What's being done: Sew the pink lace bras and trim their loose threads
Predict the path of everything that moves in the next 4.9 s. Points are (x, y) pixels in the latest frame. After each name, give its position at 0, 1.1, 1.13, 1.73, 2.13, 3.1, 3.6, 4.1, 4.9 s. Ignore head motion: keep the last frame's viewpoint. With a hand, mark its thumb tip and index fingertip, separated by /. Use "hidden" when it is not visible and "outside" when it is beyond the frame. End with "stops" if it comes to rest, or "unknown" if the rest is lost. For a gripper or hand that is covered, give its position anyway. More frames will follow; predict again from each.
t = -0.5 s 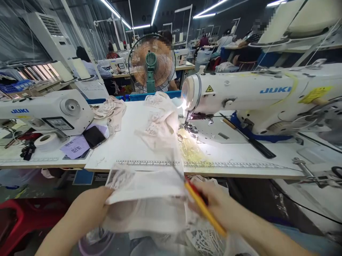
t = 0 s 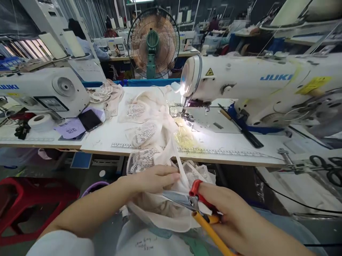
scissors with orange and red handles: (197, 209) (199, 188) (202, 188) (216, 167) (211, 167) (193, 181) (197, 166) (215, 170) (220, 178)
pale pink lace bra: (163, 208) (166, 197) (167, 198) (174, 198) (174, 199) (176, 200) (188, 201) (189, 193) (184, 192)
pale pink lace bra: (150, 146) (143, 142) stops
left hand: (184, 178)/(177, 189) (168, 179)/(155, 187) (171, 181)/(157, 188) (181, 185)/(167, 188) (181, 185)/(168, 189) (170, 196)/(163, 205) (182, 195)/(182, 207) (172, 172)/(176, 177) (174, 172)/(177, 172)
right hand: (203, 215)/(208, 216) (187, 187)/(191, 191) (191, 190)/(194, 193) (217, 179)/(221, 182) (211, 184)/(216, 173) (183, 190)/(191, 188) (185, 184)/(189, 178) (201, 187)/(199, 175) (200, 175)/(205, 181)

